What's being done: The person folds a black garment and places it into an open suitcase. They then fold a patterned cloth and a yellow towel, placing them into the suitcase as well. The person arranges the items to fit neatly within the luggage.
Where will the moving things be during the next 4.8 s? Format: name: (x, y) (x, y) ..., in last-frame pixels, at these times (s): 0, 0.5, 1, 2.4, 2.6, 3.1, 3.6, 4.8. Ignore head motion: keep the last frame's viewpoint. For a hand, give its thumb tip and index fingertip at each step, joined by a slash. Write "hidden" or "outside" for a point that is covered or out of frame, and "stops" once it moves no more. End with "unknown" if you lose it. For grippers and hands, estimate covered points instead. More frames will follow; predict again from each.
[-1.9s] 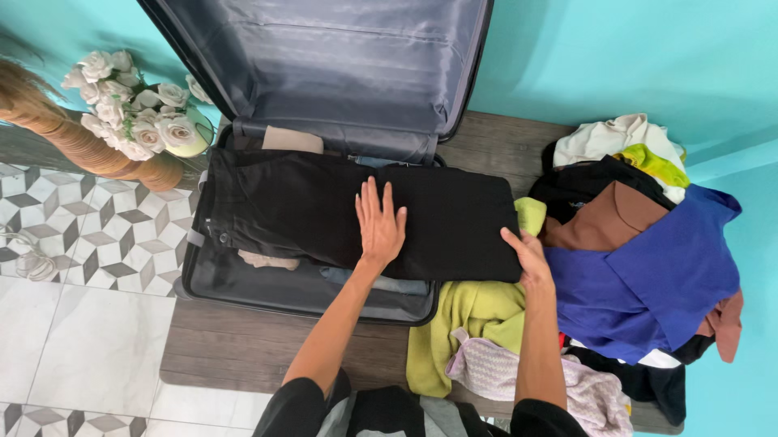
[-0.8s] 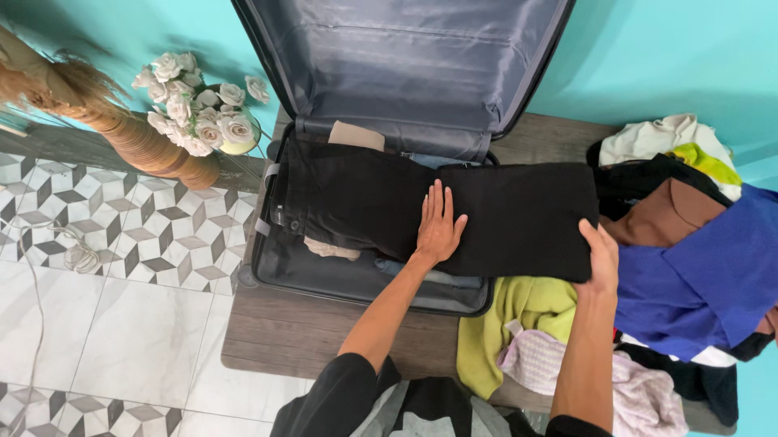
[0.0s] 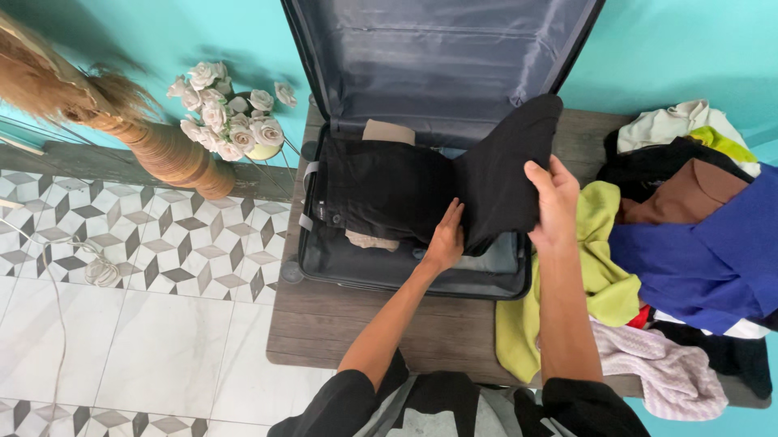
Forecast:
black trousers: (447, 194) (435, 188) (396, 187) (379, 185) (375, 189) (382, 191) (383, 191) (367, 175)
left hand: (457, 228)/(461, 203) (443, 160)/(463, 154) (440, 208)/(456, 208) (328, 163)/(338, 159) (318, 165)/(324, 164) (318, 161)/(316, 156) (325, 143)/(335, 142) (361, 227)/(386, 214)
right hand: (529, 166)/(525, 150) (472, 171)/(471, 152) (414, 167)/(416, 150) (371, 201)/(369, 189) (432, 195)/(430, 189) (446, 197)/(447, 205) (443, 184)/(439, 181) (409, 165)/(404, 154)

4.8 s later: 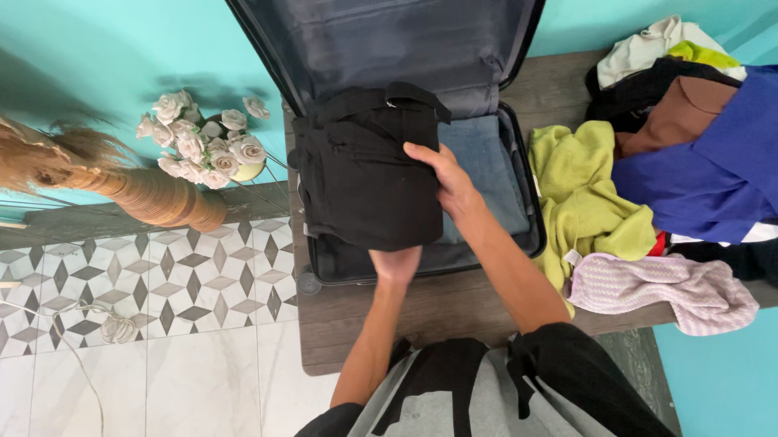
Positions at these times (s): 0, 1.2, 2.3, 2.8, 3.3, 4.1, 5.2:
black trousers: (368, 170) (479, 198) (471, 166) (470, 178) (470, 175) (473, 180) (470, 181)
left hand: (373, 223)/(394, 204) (421, 168)/(448, 168) (453, 179)/(421, 174) (446, 196)/(417, 189) (440, 136)/(410, 116) (471, 136)/(458, 112) (472, 188)/(456, 156)
right hand: (409, 148)/(401, 139) (546, 220)/(540, 184) (501, 164)/(527, 145) (506, 167)/(528, 148) (492, 131)/(513, 92) (476, 130)/(483, 109) (470, 137)/(477, 117)

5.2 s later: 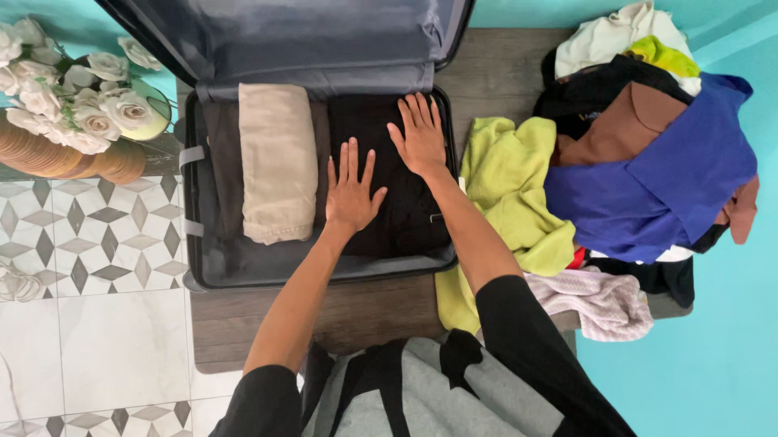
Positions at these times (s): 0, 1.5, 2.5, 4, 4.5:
folded beige garment: (278, 163) (278, 163) (292, 162) (282, 237) (235, 255)
left hand: (384, 188)/(370, 149) (358, 260)/(362, 211) (295, 187)/(266, 183) (259, 278)/(257, 207) (241, 269)/(219, 213)
right hand: (391, 125)/(403, 100) (431, 252)/(407, 205) (390, 217)/(407, 194) (308, 220)/(313, 196) (367, 240)/(359, 216)

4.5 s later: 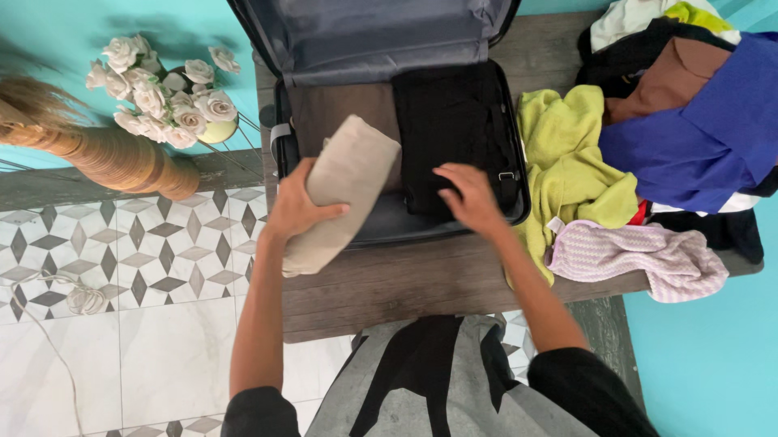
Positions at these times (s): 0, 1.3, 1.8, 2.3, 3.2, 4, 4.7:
black trousers: (452, 140) (463, 125) (462, 122) (466, 122) (468, 132) (471, 139) (469, 139)
folded beige garment: (342, 194) (443, 213) (441, 216) (453, 222) (449, 229) (455, 228) (456, 232)
left hand: (346, 209)/(323, 163) (459, 223)/(468, 194) (477, 225)/(480, 206) (500, 225)/(493, 202) (494, 225)/(483, 214) (438, 240)/(441, 211) (452, 205)/(455, 186)
right hand: (444, 194)/(438, 170) (488, 173)/(479, 137) (484, 174)/(475, 138) (477, 165)/(471, 132) (488, 197)/(469, 165) (509, 189)/(478, 168) (492, 219)/(474, 183)

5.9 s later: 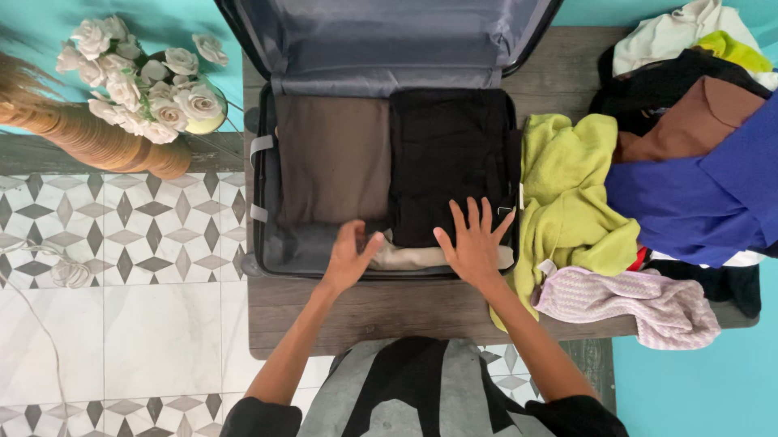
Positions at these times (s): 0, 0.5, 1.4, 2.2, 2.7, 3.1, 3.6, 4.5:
folded beige garment: (432, 256) (453, 255) (452, 251) (452, 251) (449, 254) (452, 248) stops
left hand: (381, 238)/(366, 223) (407, 244)/(396, 231) (460, 226)/(446, 195) (414, 240)/(391, 202) (398, 256)/(382, 255) (399, 240)/(380, 248) (457, 175)/(435, 140) (450, 182)/(419, 147)
right hand: (440, 230)/(456, 204) (460, 222)/(470, 199) (462, 217)/(469, 195) (479, 234)/(495, 209) (510, 255)/(509, 244) (516, 245)/(519, 230) (452, 130)/(474, 93) (456, 129)/(489, 98)

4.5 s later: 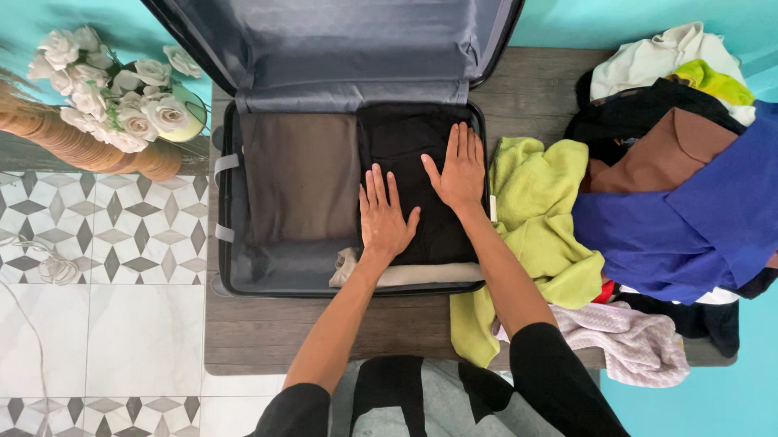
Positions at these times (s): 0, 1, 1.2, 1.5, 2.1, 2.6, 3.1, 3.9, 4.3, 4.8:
left hand: (418, 208)/(387, 172) (416, 206)/(386, 172) (415, 205)/(385, 172) (415, 205)/(385, 172) (413, 222)/(395, 199) (437, 296)/(423, 257) (442, 295)/(422, 256) (427, 309)/(423, 282) (414, 305)/(403, 282) (403, 289)/(346, 254)
right hand: (425, 155)/(458, 124) (427, 161)/(446, 127) (427, 163)/(446, 129) (427, 171)/(447, 136) (439, 218)/(452, 191) (456, 274)/(466, 243) (456, 281)/(474, 252) (525, 320)/(559, 321) (530, 312)/(567, 305) (543, 309)/(568, 304)

